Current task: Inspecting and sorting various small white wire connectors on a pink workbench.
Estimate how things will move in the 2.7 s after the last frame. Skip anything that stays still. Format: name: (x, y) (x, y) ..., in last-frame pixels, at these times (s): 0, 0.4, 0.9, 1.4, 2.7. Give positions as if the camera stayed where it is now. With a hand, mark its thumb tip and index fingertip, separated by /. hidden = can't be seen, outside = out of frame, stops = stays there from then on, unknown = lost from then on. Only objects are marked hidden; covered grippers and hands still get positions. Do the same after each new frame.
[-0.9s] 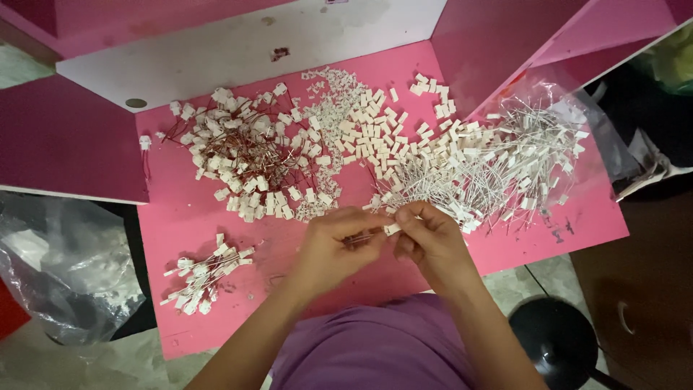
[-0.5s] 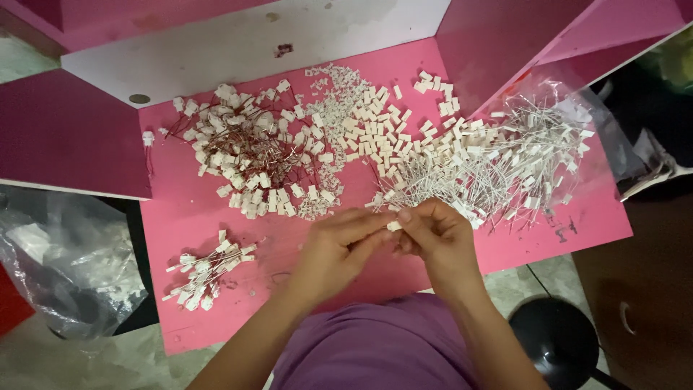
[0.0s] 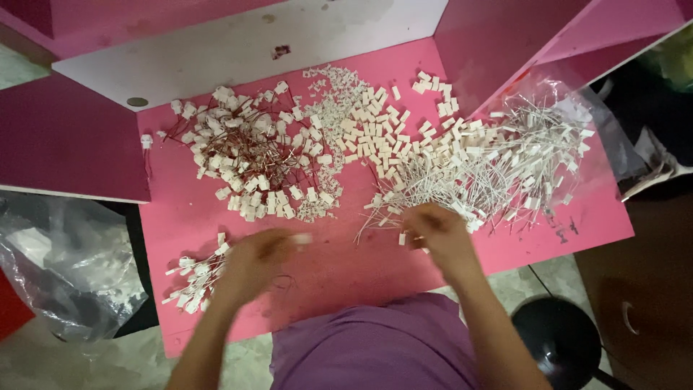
white connector assembly with red wires: (297, 239) (224, 247) hidden hidden hidden
white connector with white wire leads: hidden hidden (399, 196) (360, 207) (277, 225)
left hand: (293, 245)/(294, 236) (238, 239)/(229, 224) (340, 229)/(343, 219) (362, 222)/(371, 229) (320, 187)/(317, 176)
right hand: (408, 217)/(404, 219) (400, 203)/(386, 183) (392, 199)/(396, 188) (372, 266)/(373, 262) (364, 164)/(359, 155)

